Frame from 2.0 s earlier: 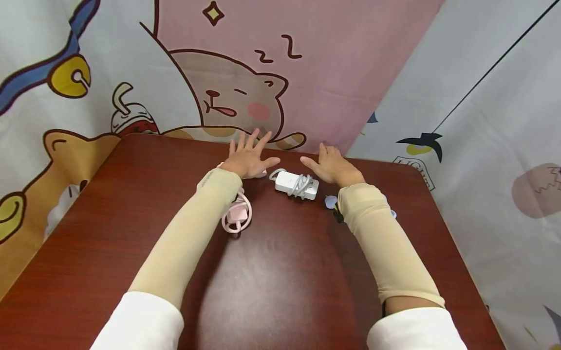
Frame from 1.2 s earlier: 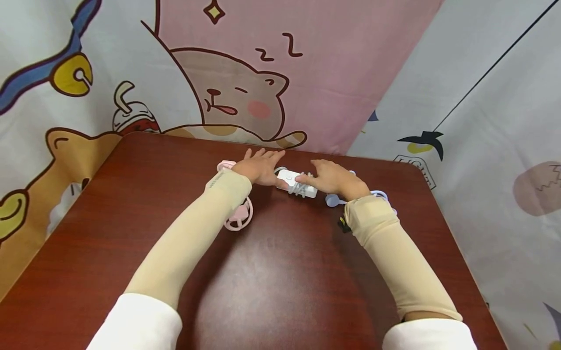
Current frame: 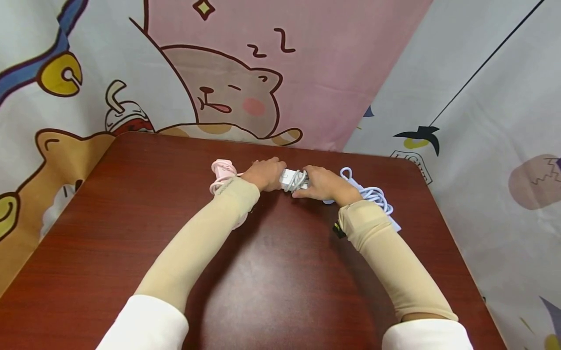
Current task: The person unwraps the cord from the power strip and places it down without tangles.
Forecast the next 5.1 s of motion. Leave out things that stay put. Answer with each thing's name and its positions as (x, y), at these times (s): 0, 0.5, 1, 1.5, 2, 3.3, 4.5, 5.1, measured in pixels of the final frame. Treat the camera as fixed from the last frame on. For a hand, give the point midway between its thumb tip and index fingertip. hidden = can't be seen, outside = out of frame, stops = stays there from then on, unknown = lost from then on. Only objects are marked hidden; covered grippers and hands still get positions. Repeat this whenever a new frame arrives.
white power strip with cord: (294, 180) (293, 180) (293, 176) (293, 162) (289, 152) (290, 139) (288, 143) (285, 141)
left hand: (288, 178) (287, 178) (286, 173) (287, 160) (283, 147) (281, 138) (279, 142) (275, 140)
right hand: (305, 184) (304, 183) (304, 179) (305, 168) (303, 155) (305, 143) (308, 146) (303, 143)

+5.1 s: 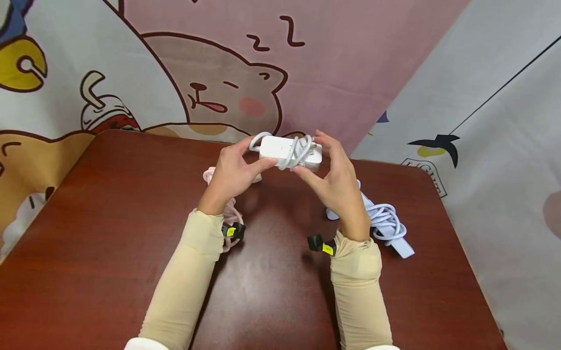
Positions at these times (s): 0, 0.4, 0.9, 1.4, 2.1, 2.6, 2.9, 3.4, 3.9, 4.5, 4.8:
left hand: (277, 149) (277, 148) (277, 148) (278, 148) (281, 152) (281, 153) (281, 153) (278, 150) (277, 150) (284, 155) (286, 156)
right hand: (311, 154) (310, 152) (318, 150) (311, 160) (315, 160) (317, 162) (319, 162) (314, 161) (321, 154) (318, 161) (317, 162)

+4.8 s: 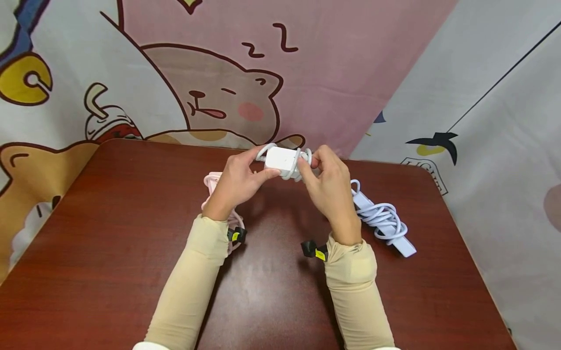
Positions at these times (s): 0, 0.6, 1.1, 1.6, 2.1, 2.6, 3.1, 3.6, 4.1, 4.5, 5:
white power strip with cord: (287, 161) (286, 161) (286, 164) (285, 163) (283, 158) (279, 155) (277, 151) (273, 149) stops
left hand: (283, 159) (282, 159) (284, 160) (283, 160) (277, 155) (272, 152) (265, 150) (260, 148) (262, 148) (262, 148) (258, 145)
right hand: (313, 163) (313, 167) (314, 168) (311, 167) (308, 156) (299, 160) (302, 160) (304, 165) (320, 159) stops

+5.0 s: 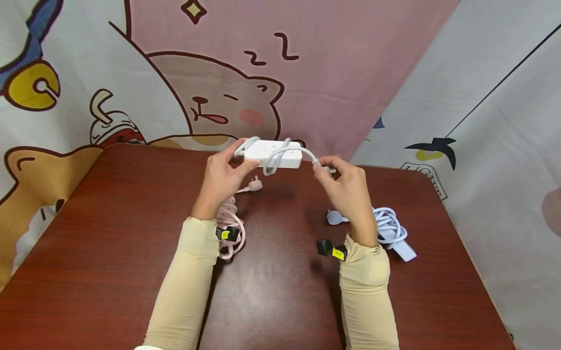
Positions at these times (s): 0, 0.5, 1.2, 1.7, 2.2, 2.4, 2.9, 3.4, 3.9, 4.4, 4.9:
white power strip with cord: (272, 154) (268, 149) (266, 148) (270, 152) (277, 161) (280, 166) (275, 162) (266, 150) (261, 144) (257, 139) (254, 136)
left hand: (260, 150) (257, 146) (252, 145) (258, 147) (263, 153) (267, 158) (264, 155) (254, 146) (249, 141) (242, 138) (239, 136)
right hand: (323, 165) (325, 175) (340, 179) (352, 173) (375, 162) (382, 162) (379, 160) (369, 176) (363, 191) (366, 189) (371, 185)

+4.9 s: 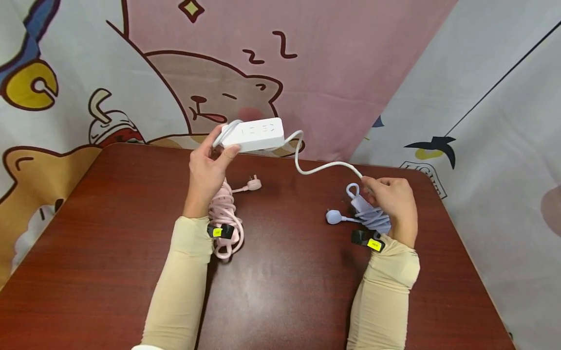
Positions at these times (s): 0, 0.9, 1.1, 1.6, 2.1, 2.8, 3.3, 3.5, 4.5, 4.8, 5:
white power strip with cord: (252, 135) (267, 165) (260, 161) (237, 147) (209, 138) (192, 145) (194, 153) (194, 155) (204, 163) stops
left hand: (237, 135) (254, 154) (250, 153) (228, 143) (200, 142) (188, 150) (191, 157) (190, 159) (195, 170) (188, 160) (201, 168)
right hand: (370, 183) (408, 164) (414, 163) (415, 163) (395, 167) (377, 167) (369, 174) (367, 174) (371, 169) (348, 162) (313, 170)

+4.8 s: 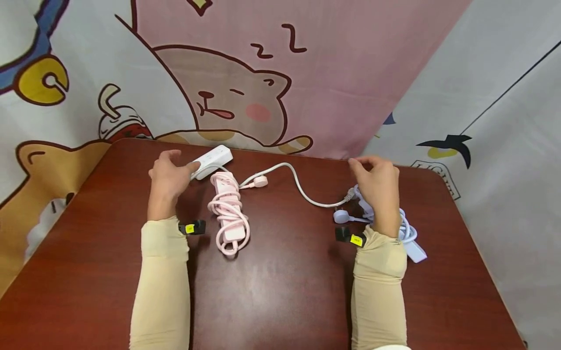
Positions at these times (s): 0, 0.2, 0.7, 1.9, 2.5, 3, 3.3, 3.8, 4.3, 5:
pink power strip with cord: (229, 209) (229, 209) (227, 200) (222, 207) (220, 193) (246, 163) (270, 159) (284, 160) (281, 163) (283, 167)
left hand: (195, 157) (207, 165) (233, 213) (220, 234) (206, 216) (229, 186) (251, 173) (264, 166) (264, 168) (264, 172)
right hand: (358, 160) (321, 168) (269, 185) (257, 216) (280, 204) (331, 177) (354, 167) (370, 162) (367, 157) (374, 149)

